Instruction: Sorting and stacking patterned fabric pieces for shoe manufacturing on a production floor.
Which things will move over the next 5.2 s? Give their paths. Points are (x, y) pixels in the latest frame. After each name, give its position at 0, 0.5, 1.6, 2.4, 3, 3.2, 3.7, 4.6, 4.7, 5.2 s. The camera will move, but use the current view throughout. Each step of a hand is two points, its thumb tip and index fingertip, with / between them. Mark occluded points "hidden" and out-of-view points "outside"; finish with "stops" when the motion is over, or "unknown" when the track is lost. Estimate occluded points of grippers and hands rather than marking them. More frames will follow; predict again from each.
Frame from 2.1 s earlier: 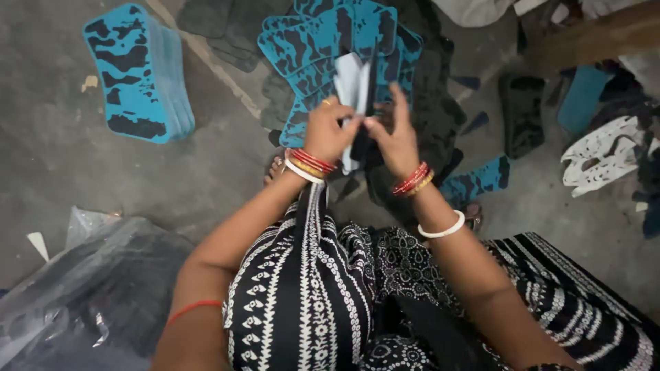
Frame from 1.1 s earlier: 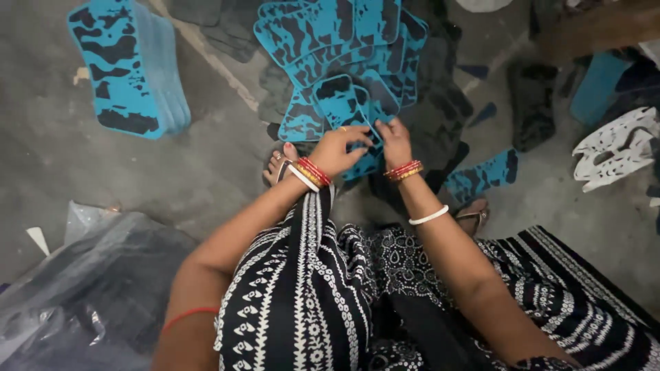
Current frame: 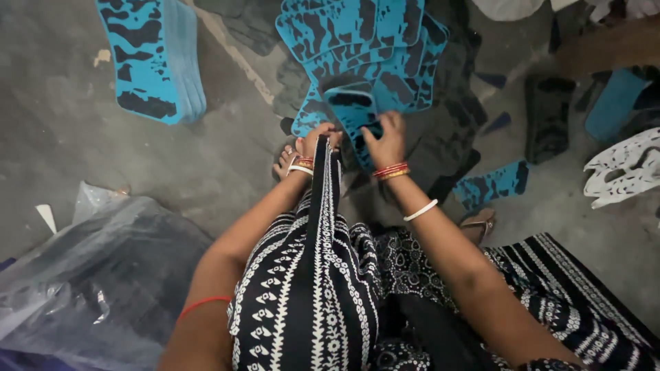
bundle of blue patterned fabric pieces: (357, 118) (351, 120) (348, 140) (372, 111) (346, 122) (353, 109) (373, 117) (371, 133) (367, 133) (353, 100)
left hand: (336, 137)/(336, 129) (336, 125)/(340, 118) (231, 67)/(250, 73) (332, 124)/(335, 122) (328, 129)/(334, 122) (327, 128)/(332, 120) (341, 128)/(340, 119) (336, 35)/(328, 6) (327, 27)/outside (352, 78)/(348, 75)
right hand: (365, 130)/(380, 116) (361, 134)/(373, 127) (367, 145)/(369, 134) (388, 125)/(408, 99) (360, 134)/(364, 121) (356, 125)/(361, 112) (377, 127)/(387, 122) (398, 147)/(396, 137) (398, 140)/(398, 133) (379, 94)/(372, 88)

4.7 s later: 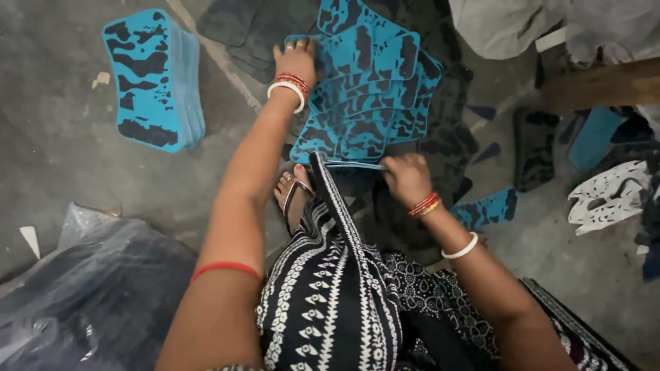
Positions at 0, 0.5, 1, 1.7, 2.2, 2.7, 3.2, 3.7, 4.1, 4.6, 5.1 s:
bundle of blue patterned fabric pieces: (359, 165) (346, 135) (384, 131) (370, 129) (368, 90) (390, 95) (408, 123) (375, 143) (384, 105) (374, 148) (379, 176)
left hand: (322, 67)/(314, 36) (346, 115)/(342, 111) (343, 72)/(352, 64) (322, 95)/(325, 87) (328, 102)/(325, 90) (352, 108)/(345, 100) (310, 100)/(320, 83) (325, 114)/(334, 105) (308, 99)/(300, 83) (323, 123)/(335, 108) (335, 144)/(336, 118)
right hand: (388, 173)/(388, 166) (371, 130)/(364, 124) (393, 133)/(384, 125) (378, 129)/(370, 126) (362, 92)/(362, 95) (385, 106)/(378, 103) (404, 123)/(406, 121) (381, 150)/(371, 145) (389, 108)/(379, 103) (377, 155)/(355, 133) (387, 180)/(371, 171)

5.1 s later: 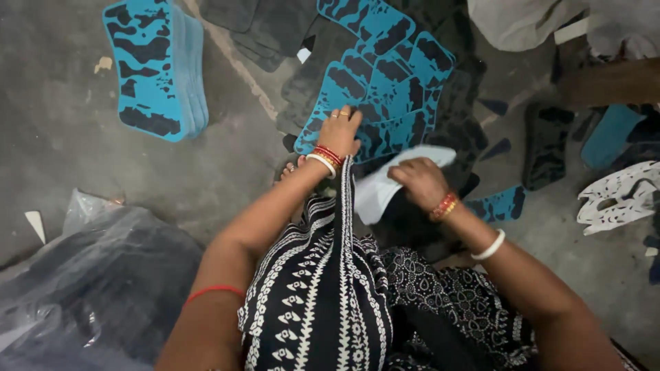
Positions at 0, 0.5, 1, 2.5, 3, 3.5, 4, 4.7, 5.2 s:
bundle of blue patterned fabric pieces: (400, 177) (409, 166) (410, 168) (421, 151) (425, 153) (401, 150) (390, 147) (426, 172) (407, 133)
left hand: (357, 141)/(360, 115) (369, 147)/(373, 123) (381, 179)/(386, 170) (379, 134)/(382, 133) (380, 154)/(375, 147) (335, 143)/(348, 125) (353, 138)/(357, 130) (353, 131)/(345, 114) (358, 140)/(362, 127)
right hand: (408, 181)/(392, 171) (413, 172)/(393, 154) (416, 171)/(404, 159) (415, 160)/(405, 153) (420, 156)/(409, 147) (390, 159)/(383, 152) (380, 157)/(373, 148) (430, 167)/(419, 154) (391, 146)/(383, 137)

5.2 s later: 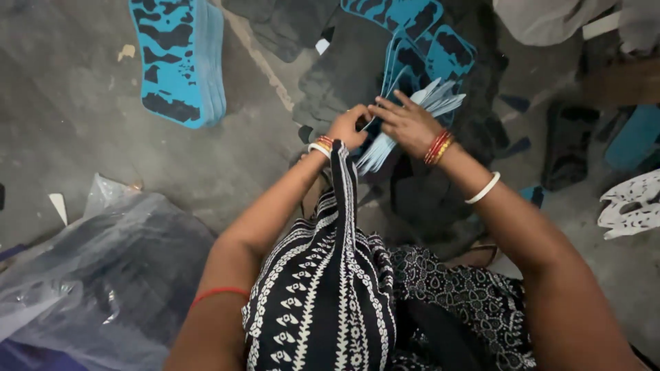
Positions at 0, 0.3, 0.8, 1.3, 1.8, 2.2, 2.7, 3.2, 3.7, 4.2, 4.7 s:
bundle of blue patterned fabric pieces: (410, 124) (404, 136) (425, 151) (415, 145) (440, 163) (441, 139) (430, 120) (437, 122) (433, 146) (399, 139) (388, 110)
left hand: (362, 132)/(366, 119) (368, 109)/(370, 103) (358, 113)/(364, 99) (357, 98)/(355, 101) (362, 111)/(347, 110) (371, 119)/(369, 112) (378, 118)/(378, 115) (388, 113)/(383, 104) (315, 95)/(328, 78) (315, 99)/(329, 72) (310, 96)/(317, 75)
right hand: (395, 137)/(386, 128) (391, 144)/(388, 138) (419, 148)/(392, 129) (416, 151)/(404, 142) (441, 163)/(423, 151) (421, 146)/(419, 144) (409, 135)/(410, 134) (423, 139)/(415, 132) (420, 144)/(415, 141) (395, 145)/(381, 138) (385, 114)/(374, 109)

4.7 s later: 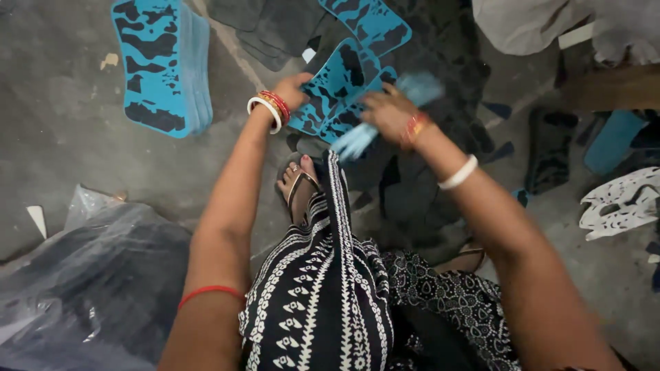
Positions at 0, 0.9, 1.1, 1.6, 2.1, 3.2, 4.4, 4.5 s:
bundle of blue patterned fabric pieces: (384, 115) (377, 137) (388, 145) (382, 126) (378, 128) (364, 109) (256, 79) (203, 83)
left hand: (307, 100)/(314, 79) (332, 111)/(340, 108) (329, 108)/(337, 90) (343, 116)/(348, 111) (340, 100)/(351, 97) (333, 124)/(341, 96) (243, 125)/(198, 105) (197, 133)/(135, 117)
right hand: (381, 119)/(370, 115) (382, 141)/(368, 129) (400, 149)/(386, 141) (389, 134)/(371, 125) (387, 135)/(373, 119) (392, 125)/(384, 97) (299, 77)/(288, 16) (236, 61)/(227, 4)

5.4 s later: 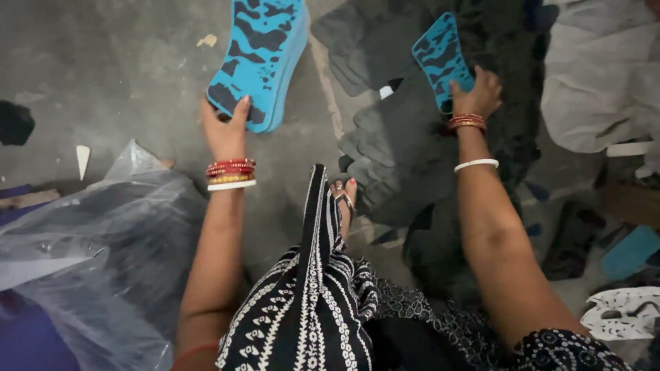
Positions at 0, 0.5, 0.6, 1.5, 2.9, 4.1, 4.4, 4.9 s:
bundle of blue patterned fabric pieces: (256, 57) (283, 42) (283, 42) hidden hidden hidden hidden hidden
blue and black patterned fabric piece: (443, 62) (408, 93) (396, 80) outside (267, 48) stops
grey-green camouflage fabric piece: hidden hidden hidden hidden (394, 177) (381, 195) (385, 175) (377, 175)
left hand: (246, 97)/(225, 90) (376, 106)/(367, 78) (351, 89)/(351, 63) (306, 21)/outside (386, 190)/(389, 183) (382, 192)/(388, 182) (374, 178)/(356, 161) (375, 170)/(373, 164)
right hand: (456, 80)/(481, 65) (392, 122)/(398, 102) (398, 139)/(402, 116) (418, 225)/(417, 210) (449, 236)/(478, 212) (448, 216)/(471, 202) (485, 229)/(490, 214) (498, 256)/(500, 233)

